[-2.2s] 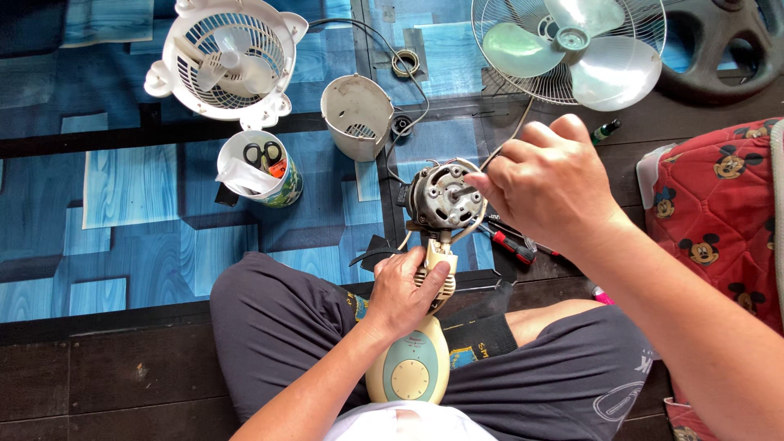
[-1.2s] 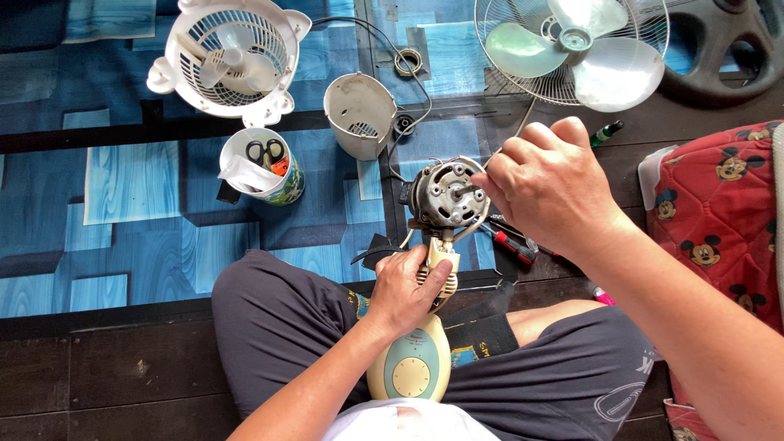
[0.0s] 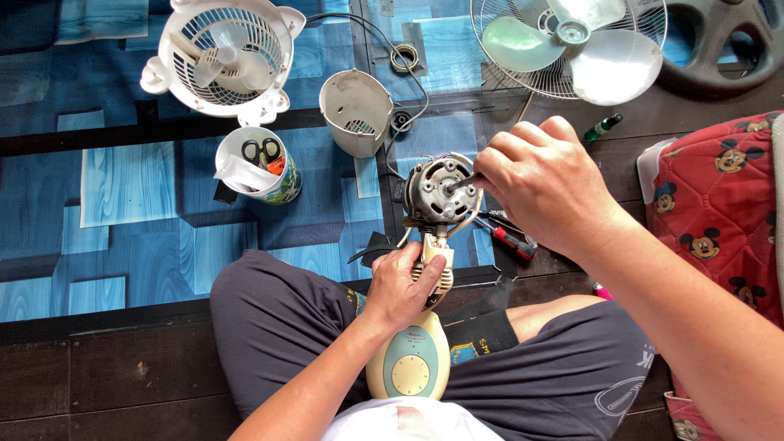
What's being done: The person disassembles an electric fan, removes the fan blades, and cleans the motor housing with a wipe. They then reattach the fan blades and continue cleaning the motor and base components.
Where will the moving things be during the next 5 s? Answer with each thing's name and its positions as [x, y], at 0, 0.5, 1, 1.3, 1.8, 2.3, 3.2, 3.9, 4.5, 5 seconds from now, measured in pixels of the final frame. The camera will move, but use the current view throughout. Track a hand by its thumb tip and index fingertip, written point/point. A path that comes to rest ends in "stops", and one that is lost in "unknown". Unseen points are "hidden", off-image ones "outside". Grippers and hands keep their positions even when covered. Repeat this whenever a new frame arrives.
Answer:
cream fan body with exposed motor: [431, 267] [431, 266] [428, 263] [405, 270] [407, 265] [405, 264] [413, 251] [417, 216] stops
left hand: [444, 258]/[426, 267] [443, 260]/[427, 267] [435, 255]/[424, 261] [412, 248]/[408, 256] [413, 226]/[419, 240] [411, 220]/[414, 238] [442, 215]/[427, 212] [446, 179]/[434, 176] [450, 184]/[427, 175] [450, 188]/[425, 175]
right hand: [475, 184]/[488, 169] [475, 184]/[491, 171] [503, 147]/[541, 158] [598, 162]/[588, 167] [430, 286]/[442, 261] [414, 289]/[435, 259] [421, 268]/[446, 240] [422, 222]/[441, 212] [422, 220]/[444, 211] [418, 217]/[435, 212]

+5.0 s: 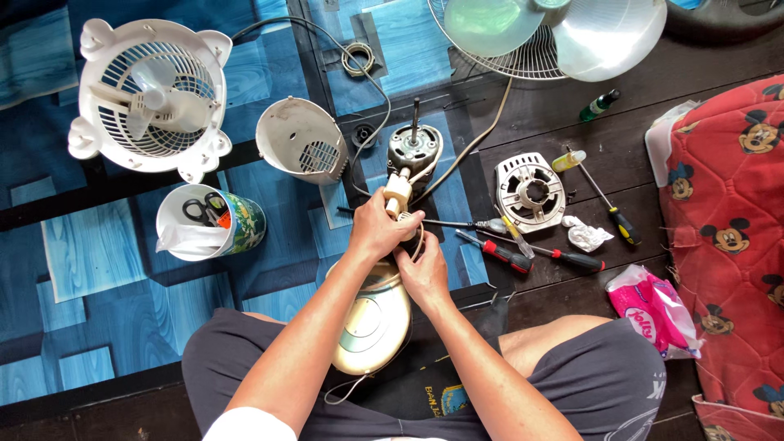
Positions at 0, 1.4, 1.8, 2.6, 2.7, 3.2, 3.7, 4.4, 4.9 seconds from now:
cream fan body with exposed motor: [398, 228] [414, 244] stops
crumpled used tissue: [586, 234] [586, 234] [586, 234] [594, 224] [611, 217] [490, 249] [457, 255] [449, 272] [634, 225]
left hand: [423, 213]/[397, 196] [446, 232]/[413, 206] [440, 224]/[423, 198] [454, 232]/[524, 239] [459, 234]/[524, 239] [458, 282]/[496, 265] [438, 328]/[438, 280] [460, 287]/[466, 288] [550, 277]/[552, 272]
right hand: [395, 245]/[416, 232] [403, 260]/[435, 238] [541, 244]/[548, 232] [601, 229]/[603, 221] [613, 225]/[618, 216] [499, 277]/[501, 270] [473, 279]/[464, 267] [469, 301]/[470, 284] [682, 242]/[682, 234]

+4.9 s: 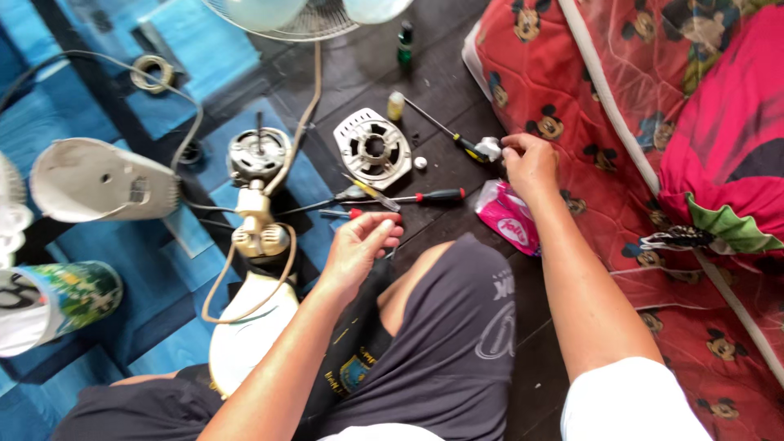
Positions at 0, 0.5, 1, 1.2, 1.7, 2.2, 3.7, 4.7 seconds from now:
crumpled used tissue: [489, 148] [481, 115] stops
pink tissue pack: [508, 217] [524, 203] [518, 215] [530, 218] [516, 214] [503, 211] stops
fresh white tissue sheet: hidden hidden hidden [544, 186] [515, 168] [323, 252] [218, 313] [223, 357]
left hand: [389, 223]/[398, 218] [421, 213]/[427, 206] [498, 220]/[504, 188] [498, 223]/[499, 193] [460, 159]/[481, 154] [262, 287]/[332, 264] [211, 330]/[212, 304] [231, 351]/[236, 333]
right hand: [506, 149]/[506, 141] [549, 203]/[549, 196] [531, 213]/[534, 205] [573, 191]/[573, 183] [576, 158]/[585, 150] [330, 251]/[322, 224] [236, 352]/[213, 331] [221, 374]/[197, 340]

